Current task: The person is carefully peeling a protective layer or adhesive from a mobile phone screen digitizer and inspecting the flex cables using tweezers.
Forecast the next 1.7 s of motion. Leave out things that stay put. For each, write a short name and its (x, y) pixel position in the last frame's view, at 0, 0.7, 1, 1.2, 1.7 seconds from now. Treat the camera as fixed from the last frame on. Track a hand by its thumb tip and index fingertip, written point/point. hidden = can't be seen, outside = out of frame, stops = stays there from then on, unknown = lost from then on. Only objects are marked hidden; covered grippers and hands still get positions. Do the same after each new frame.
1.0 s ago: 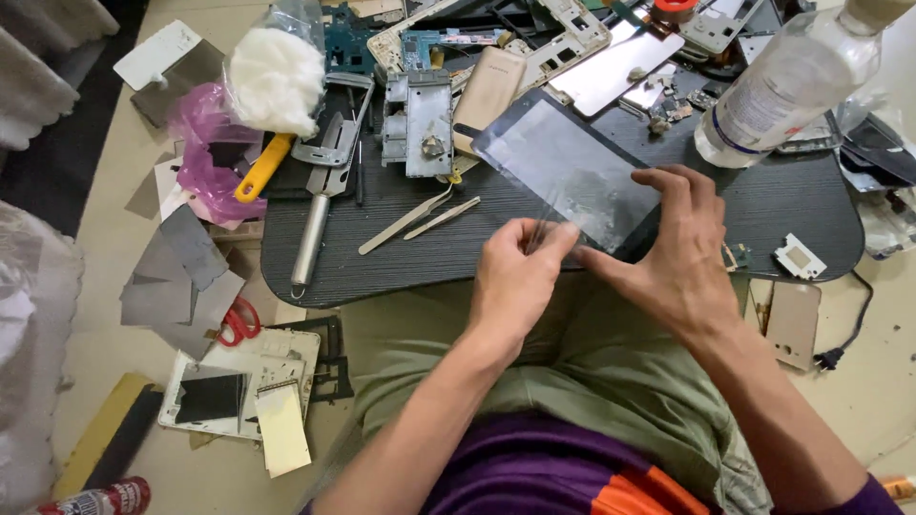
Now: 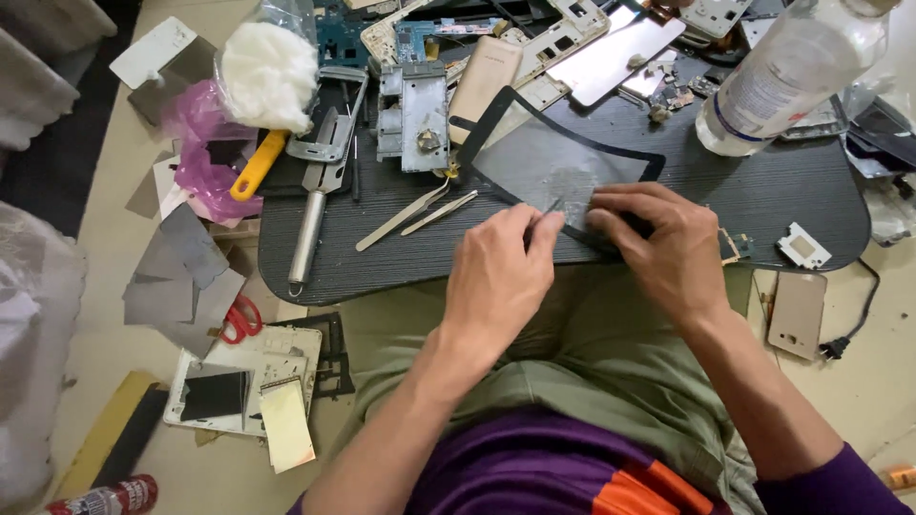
black-framed screen digitizer with clear film: (558, 167) (541, 162) (538, 165) (534, 165) (541, 163)
thin metal tweezers: (545, 215) (518, 183) (539, 211) (555, 230) (563, 212)
left hand: (555, 208)/(539, 247) (566, 204)/(545, 212) (554, 221)/(538, 252) (562, 237)/(542, 250) (543, 225)/(528, 258)
right hand: (585, 216)/(586, 201) (562, 239)/(585, 174) (561, 234)/(577, 185) (563, 234)/(574, 187) (569, 230)/(575, 186)

